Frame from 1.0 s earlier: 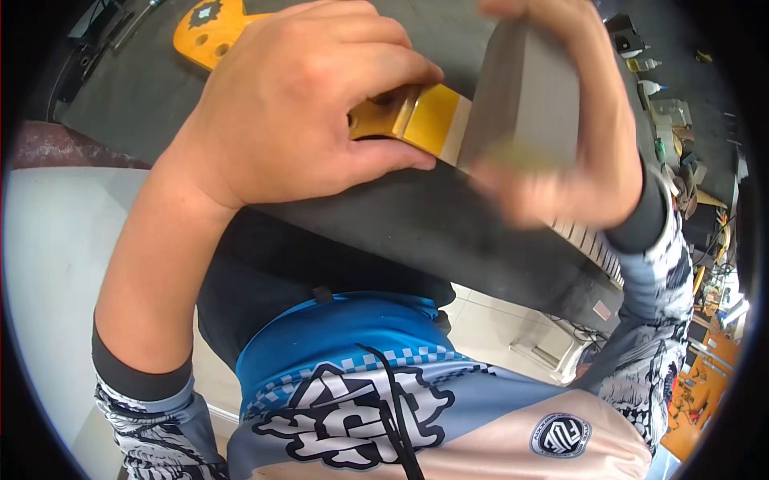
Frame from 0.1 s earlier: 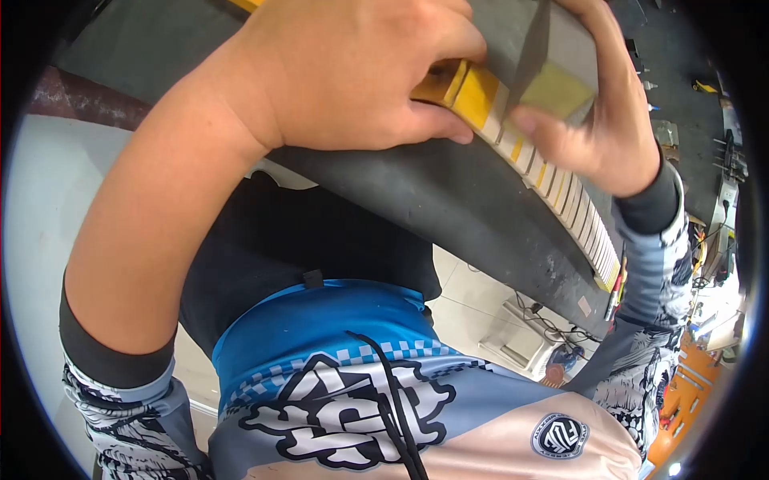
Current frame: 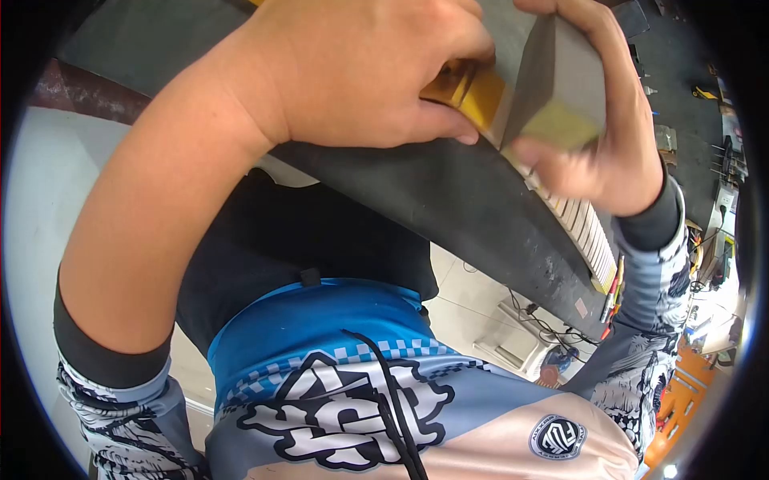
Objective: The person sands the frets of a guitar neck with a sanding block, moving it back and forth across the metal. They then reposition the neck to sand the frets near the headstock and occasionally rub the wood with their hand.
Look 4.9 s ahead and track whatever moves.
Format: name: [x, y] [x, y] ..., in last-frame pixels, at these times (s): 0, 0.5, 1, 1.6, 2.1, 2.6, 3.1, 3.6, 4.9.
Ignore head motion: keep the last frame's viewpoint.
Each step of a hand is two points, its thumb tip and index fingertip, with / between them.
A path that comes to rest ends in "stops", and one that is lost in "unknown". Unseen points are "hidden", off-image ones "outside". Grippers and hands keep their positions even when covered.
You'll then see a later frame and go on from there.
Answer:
yellow guitar neck with taped fretboard: [517, 158] [534, 181] [540, 185] [536, 175] [533, 190] [536, 173] [536, 136] [530, 105] [519, 121]
gray sanding block: [556, 86] [574, 109] [577, 107] [569, 103] [569, 125] [570, 95] [629, 63] [599, 94] [613, 142]
left hand: [455, 114]/[455, 62] [484, 141]/[477, 94] [488, 148]/[481, 104] [479, 139]/[467, 94] [484, 146]/[473, 104] [485, 139]/[471, 95] [474, 111]/[466, 61] [495, 106]/[502, 48] [442, 136]/[505, 35]
right hand: [508, 123]/outside [524, 155]/[563, 32] [524, 161]/[561, 42] [484, 162]/[551, 13] [508, 165]/[560, 33] [506, 156]/[552, 25] [623, 83]/[631, 18] [555, 175]/[615, 22] [546, 215]/[626, 66]

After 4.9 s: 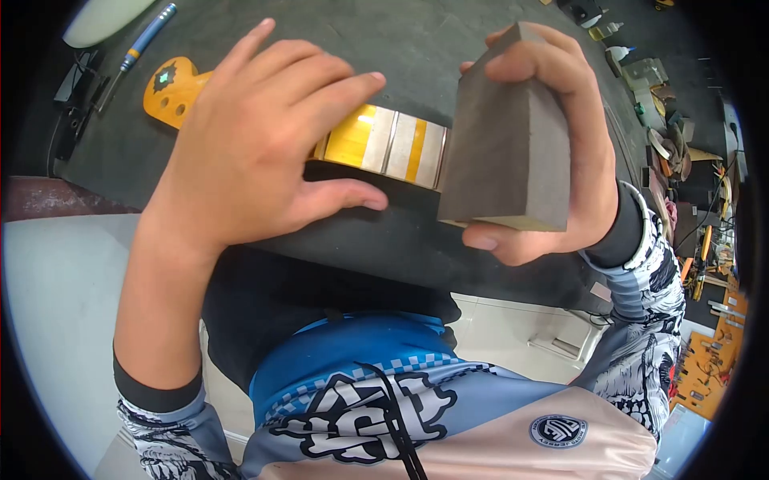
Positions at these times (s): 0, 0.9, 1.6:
yellow guitar neck with taped fretboard: [423, 152] [405, 145] [426, 145]
gray sanding block: [507, 138] [455, 168] [481, 100]
left hand: [363, 191]/[375, 81] [364, 176]/[356, 109] [374, 158]/[368, 98]
right hand: [469, 234]/[485, 48] [419, 180]/[417, 77] [438, 181]/[436, 66]

